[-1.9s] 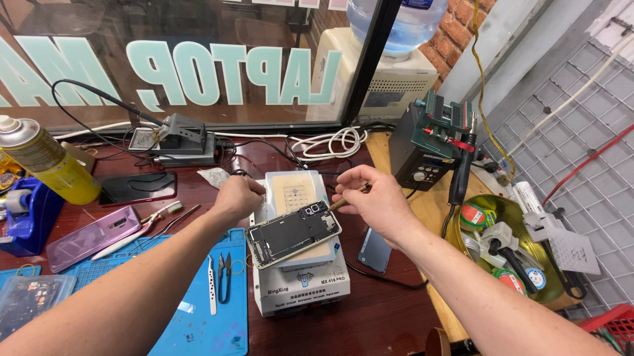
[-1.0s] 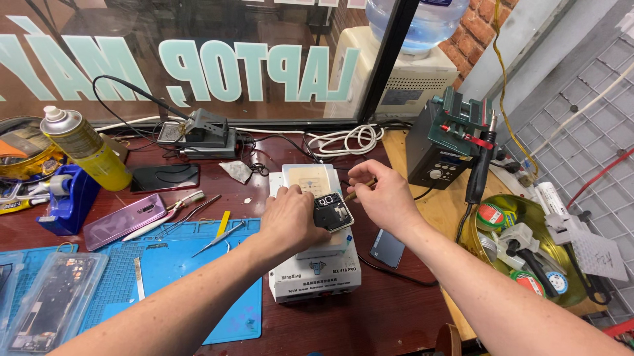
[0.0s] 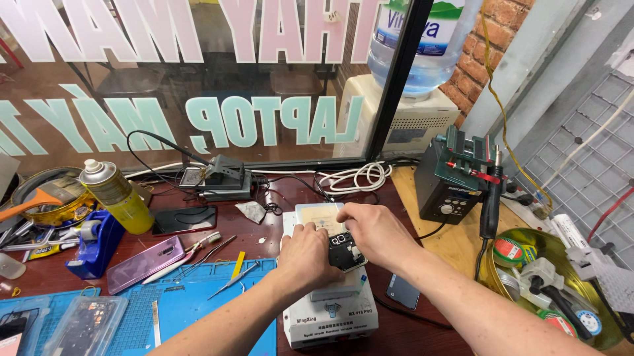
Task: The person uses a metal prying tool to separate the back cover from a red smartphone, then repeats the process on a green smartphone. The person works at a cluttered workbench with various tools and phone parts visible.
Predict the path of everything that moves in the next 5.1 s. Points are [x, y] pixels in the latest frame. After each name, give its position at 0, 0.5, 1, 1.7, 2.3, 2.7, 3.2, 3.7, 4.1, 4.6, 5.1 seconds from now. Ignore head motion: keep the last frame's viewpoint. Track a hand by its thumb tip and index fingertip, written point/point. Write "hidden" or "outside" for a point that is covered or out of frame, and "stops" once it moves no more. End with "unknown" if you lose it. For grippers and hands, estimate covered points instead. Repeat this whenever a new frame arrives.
brass precision screwdriver: hidden hidden hidden [354, 224] [369, 226] [371, 230] [370, 230] [359, 226] [360, 229] [360, 230] [360, 225]
left hand: [341, 282]/[321, 247] [342, 284]/[321, 247] [341, 280]/[322, 243] [342, 279]/[322, 245] [342, 248]/[343, 237] [342, 258]/[343, 251] [343, 261]/[341, 252] [342, 262]/[342, 251] [342, 263]/[343, 252] [344, 264]/[342, 253] [342, 247]/[342, 243]
right hand: [348, 222]/[342, 218] [348, 225]/[337, 218] [348, 223]/[338, 213] [357, 224]/[345, 215] [371, 216]/[362, 207] [372, 221]/[364, 213] [369, 222]/[364, 214] [357, 231]/[353, 220] [360, 225]/[349, 217] [359, 224]/[352, 218] [355, 218]/[354, 213]

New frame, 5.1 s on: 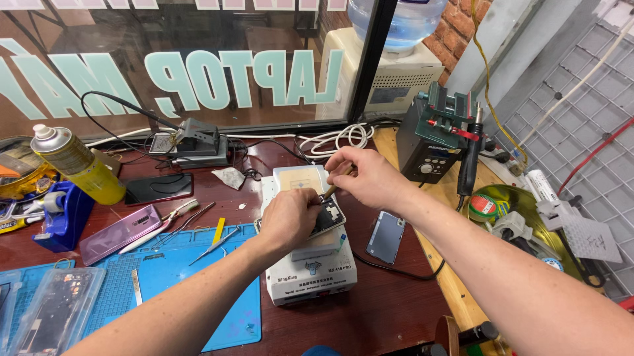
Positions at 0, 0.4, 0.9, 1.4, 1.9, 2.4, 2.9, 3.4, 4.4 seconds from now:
left hand: [319, 209]/[318, 205] [285, 197]/[282, 194] [264, 193]/[263, 188] [264, 193]/[272, 185] [259, 197]/[262, 191] [256, 205]/[269, 188] [249, 198]/[261, 184] [314, 212]/[317, 205] [323, 219]/[325, 209]
right hand: [331, 179]/[330, 174] [341, 188]/[337, 182] [339, 188]/[334, 183] [329, 183]/[324, 176] [324, 185]/[319, 178] [331, 186]/[325, 179] [327, 185]/[322, 183] [329, 187]/[317, 179] [332, 187]/[322, 182]

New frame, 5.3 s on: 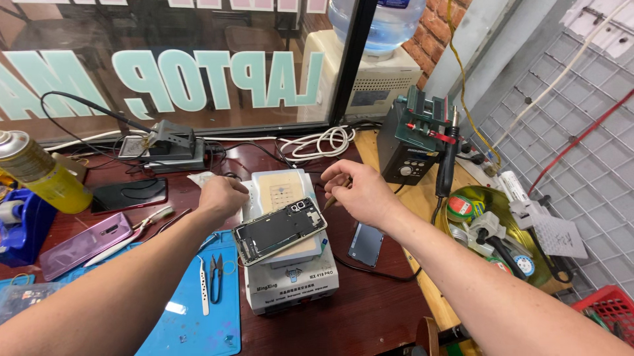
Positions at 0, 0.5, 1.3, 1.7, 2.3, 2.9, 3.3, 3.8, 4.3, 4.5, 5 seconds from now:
brass precision screwdriver: [335, 197] [334, 197] [331, 207] [333, 208] [325, 211] [316, 215] [316, 214] [320, 214] [322, 203] [326, 187] [324, 196]
left hand: [244, 198]/[246, 193] [241, 201]/[248, 193] [302, 236]/[313, 220] [303, 237]/[312, 218] [304, 237]/[308, 221] [303, 238]/[312, 221] [304, 239]/[312, 220] [305, 239]/[313, 221] [309, 228]/[307, 224] [278, 209]/[275, 206] [241, 198]/[244, 192]
right hand: [333, 185]/[325, 182] [328, 186]/[322, 183] [330, 200]/[319, 195] [331, 201]/[321, 195] [313, 212]/[299, 209] [317, 203]/[302, 199] [315, 207]/[306, 199] [327, 207]/[308, 205] [323, 197]/[310, 188] [324, 182]/[318, 166] [320, 190]/[313, 181]

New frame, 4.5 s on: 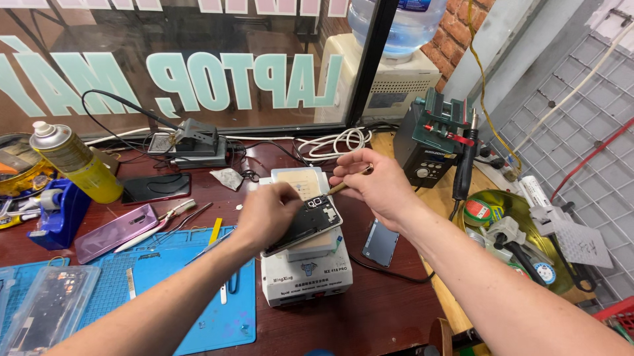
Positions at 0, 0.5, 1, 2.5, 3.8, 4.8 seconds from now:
brass precision screwdriver: [346, 183] [343, 192] [349, 194] hidden hidden [332, 200]
left hand: [298, 204]/[295, 201] [262, 194]/[264, 188] [258, 189]/[262, 182] [314, 239]/[316, 220] stops
right hand: [344, 178]/[338, 163] [340, 186]/[333, 177] [346, 184]/[341, 178] [312, 202]/[311, 191] [315, 202]/[304, 202] [329, 202]/[316, 199]

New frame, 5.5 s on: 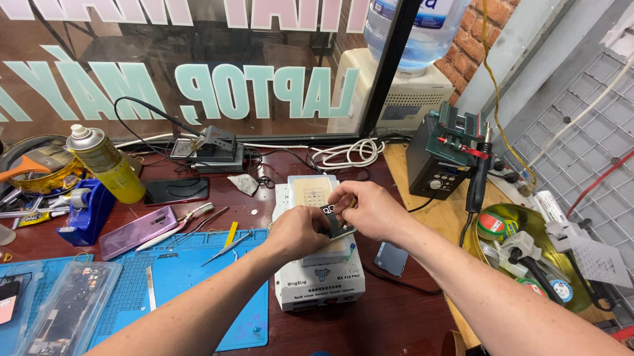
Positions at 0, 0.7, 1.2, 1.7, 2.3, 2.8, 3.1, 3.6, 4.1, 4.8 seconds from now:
brass precision screwdriver: [345, 210] [346, 209] [344, 208] [353, 198] [359, 204] [363, 209] [365, 212] [367, 213] [364, 214] [359, 214]
left hand: [325, 244]/[325, 229] [324, 243]/[325, 229] [329, 240]/[325, 231] [270, 202]/[268, 199] [279, 205]/[281, 197] [312, 215]/[315, 207] [328, 239]/[336, 221] [330, 241]/[336, 221] stops
right hand: [342, 210]/[330, 205] [345, 211]/[332, 203] [341, 205]/[330, 195] [351, 195]/[343, 183] [357, 196]/[351, 191] [363, 205]/[356, 196] [367, 207]/[358, 197] [370, 206]/[361, 196] [348, 204]/[355, 201] [357, 202]/[349, 196]

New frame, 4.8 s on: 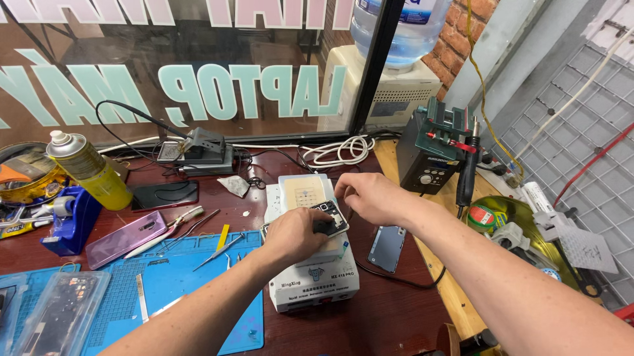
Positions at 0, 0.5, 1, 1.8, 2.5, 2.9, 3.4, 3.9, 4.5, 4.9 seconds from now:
brass precision screwdriver: [350, 211] [350, 210] hidden hidden [354, 198] [337, 190] [321, 184] [324, 178] [346, 185] [351, 201]
left hand: [324, 241]/[330, 220] [324, 242]/[330, 221] [323, 241]/[329, 221] [325, 240]/[330, 221] [326, 226]/[321, 211] [299, 215]/[301, 209] [298, 210]/[296, 206] [271, 195]/[270, 195] [260, 192]/[265, 188] [311, 234]/[315, 215]
right hand: [347, 199]/[339, 194] [349, 199]/[336, 197] [342, 200]/[331, 196] [346, 202]/[336, 196] [349, 189]/[344, 182] [333, 185]/[328, 175] [318, 175]/[316, 167] [324, 169]/[322, 161] [342, 177]/[339, 169] [352, 191]/[347, 185]

